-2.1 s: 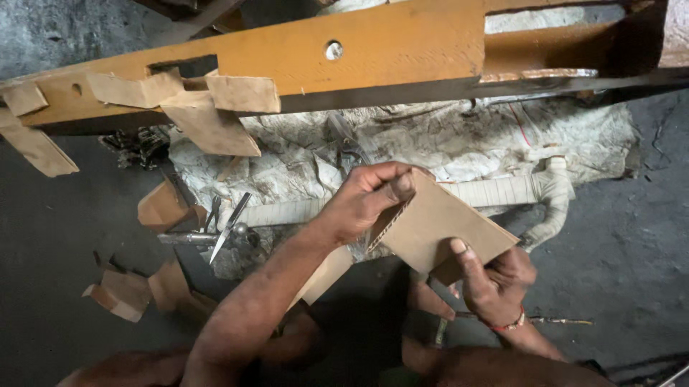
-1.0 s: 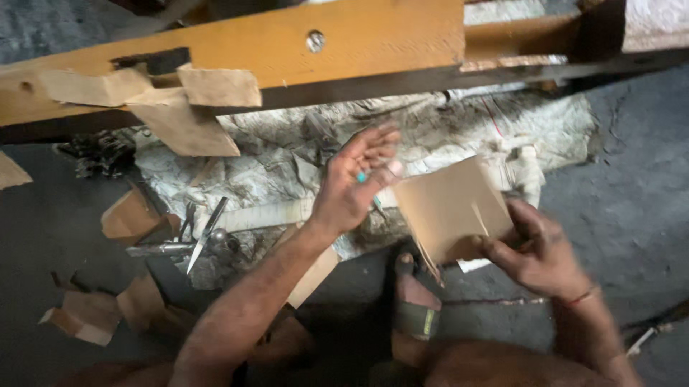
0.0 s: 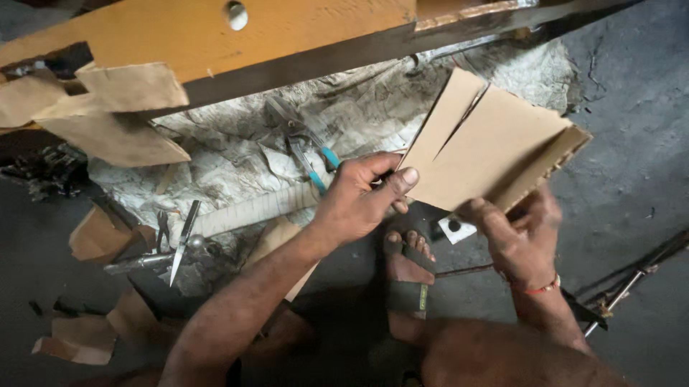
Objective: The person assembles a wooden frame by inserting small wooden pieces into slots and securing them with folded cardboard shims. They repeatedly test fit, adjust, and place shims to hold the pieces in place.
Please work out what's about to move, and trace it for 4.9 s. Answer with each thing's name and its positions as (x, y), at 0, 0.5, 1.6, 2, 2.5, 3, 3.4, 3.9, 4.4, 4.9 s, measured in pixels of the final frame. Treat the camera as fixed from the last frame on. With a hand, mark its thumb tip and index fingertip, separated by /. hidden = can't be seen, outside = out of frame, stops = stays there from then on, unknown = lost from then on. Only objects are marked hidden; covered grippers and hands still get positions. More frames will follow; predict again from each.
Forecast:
folded brown cardboard shim with slit flaps: (490, 145) (502, 161) (512, 155) (514, 179) (491, 152) (487, 165) (438, 142) (506, 119) (620, 53) (521, 33)
left hand: (417, 179)/(413, 185) (410, 190)/(381, 188) (390, 175)/(395, 177) (401, 202)/(418, 187) (417, 176)/(405, 171) (416, 182)/(410, 176) (413, 168)/(410, 124) (430, 138)/(445, 87) outside outside
right hand: (487, 208)/(503, 179) (512, 211)/(521, 203) (477, 198)/(502, 178) (469, 213)/(513, 180) (462, 194)/(487, 179) (464, 191)/(474, 175) (472, 243)/(482, 192) (457, 206)/(481, 177) (668, 74)/outside (579, 47)/(592, 50)

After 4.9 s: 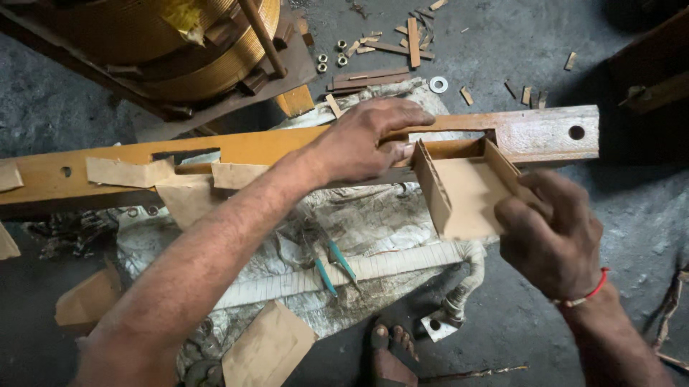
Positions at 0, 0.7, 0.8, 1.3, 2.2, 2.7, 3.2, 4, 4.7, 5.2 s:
folded brown cardboard shim with slit flaps: (468, 191) (463, 149) (464, 151) (462, 148) (462, 172) (452, 175) (449, 176) (455, 194) (452, 201) (456, 212)
left hand: (406, 150)/(430, 122) (417, 125)/(438, 135) (424, 112)/(430, 134) (454, 121)/(470, 109) (449, 157)/(452, 169) (448, 161)/(451, 166) (450, 165)/(442, 166) (455, 181)/(449, 178) (448, 181)/(444, 175) (456, 185)/(449, 181)
right hand: (502, 204)/(507, 206) (495, 166)/(504, 141) (496, 170)/(505, 141) (486, 155)/(515, 127) (493, 157)/(499, 131) (477, 165)/(489, 144) (531, 167)/(545, 162) (480, 182)/(471, 180) (475, 181)/(474, 181) (471, 200)/(476, 188)

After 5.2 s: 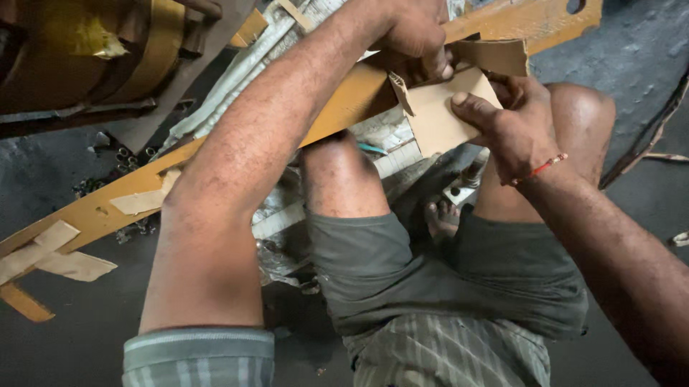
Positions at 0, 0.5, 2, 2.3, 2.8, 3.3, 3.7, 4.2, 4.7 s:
folded brown cardboard shim with slit flaps: (447, 108) (430, 113) (434, 67) (433, 69) (426, 73) (431, 69) (436, 65) (442, 70) (440, 63)
left hand: (443, 76)/(435, 69) (426, 89)/(419, 87) (414, 78)/(415, 65) (414, 83)/(414, 65) (413, 85)/(412, 65) (415, 84)/(413, 71) (422, 86)/(416, 69) (425, 91)/(418, 71) (421, 85)/(416, 61)
right hand: (459, 99)/(464, 77) (441, 117)/(452, 101) (469, 49)/(442, 49) (465, 64)/(432, 49) (478, 90)/(459, 67) (475, 59)/(504, 19) (487, 37)/outside (484, 45)/outside (477, 39)/(451, 24)

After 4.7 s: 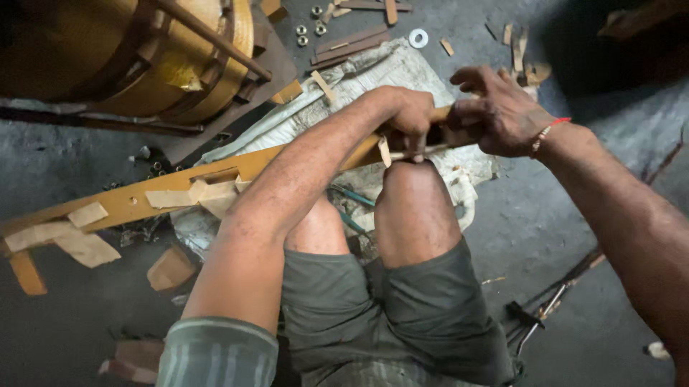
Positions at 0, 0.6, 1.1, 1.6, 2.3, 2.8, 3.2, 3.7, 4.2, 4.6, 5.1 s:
folded brown cardboard shim with slit flaps: (431, 148) (432, 150) (428, 149) (418, 153) (411, 155) (407, 160) (406, 157) (407, 162) (414, 156) (423, 165) (433, 184)
left hand: (414, 162)/(414, 144) (419, 156)/(424, 132) (395, 174)/(432, 111) (375, 175)/(422, 124) (368, 173)/(413, 134) (378, 160)/(403, 140) (377, 159)/(396, 144) (379, 163)/(397, 138) (378, 147)/(381, 88) (388, 148)/(359, 131) (373, 174)/(362, 160)
right hand: (459, 136)/(440, 122) (472, 123)/(442, 139) (470, 128)/(445, 140) (465, 130)/(439, 148) (461, 137)/(434, 151) (476, 139)/(445, 155) (467, 136)/(442, 150) (469, 144)/(443, 152) (450, 137)/(436, 120) (478, 138)/(447, 118) (475, 144)/(469, 104)

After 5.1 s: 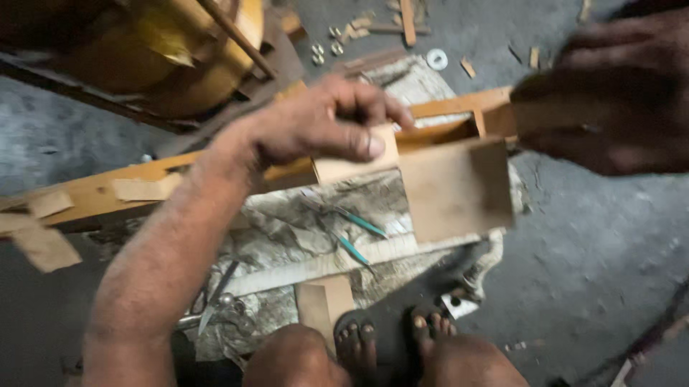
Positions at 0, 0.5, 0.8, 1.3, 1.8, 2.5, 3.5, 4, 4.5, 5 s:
folded brown cardboard shim with slit flaps: (454, 185) (447, 283) (426, 310) (373, 352) (346, 339) (326, 336) (334, 292) (376, 323) (335, 296) (344, 280)
left hand: (378, 161)/(365, 148) (373, 279)/(381, 235) (359, 279)/(366, 252) (330, 281)/(342, 284) (308, 270)/(320, 282) (301, 257)/(312, 270) (299, 252)/(305, 265) (345, 267)/(359, 283) (328, 293)/(308, 260) (338, 290)/(328, 277)
right hand: (509, 142)/(502, 91) (492, 232)/(476, 196) (469, 268)/(441, 224) (434, 289)/(405, 296) (417, 315)/(378, 303) (403, 345)/(377, 320) (388, 277)/(363, 263) (386, 315)/(373, 304) (366, 300)/(362, 281) (356, 286)/(368, 251)

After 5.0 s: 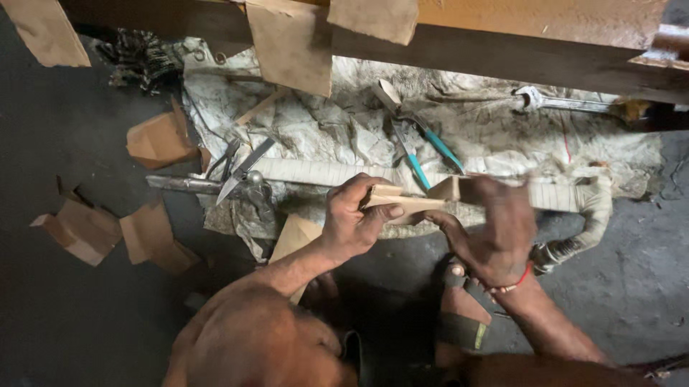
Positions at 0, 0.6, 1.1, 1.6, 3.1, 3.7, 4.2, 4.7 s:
folded brown cardboard shim with slit flaps: (415, 201) (407, 239) (537, 214) outside (646, 78) (646, 78) hidden hidden
left hand: (401, 210)/(392, 191) (390, 236)/(388, 218) (520, 228)/(544, 157) (676, 96)/outside outside (250, 2)/outside unknown
right hand: (427, 213)/(465, 178) (425, 254)/(430, 227) (552, 236)/(603, 183) outside unknown

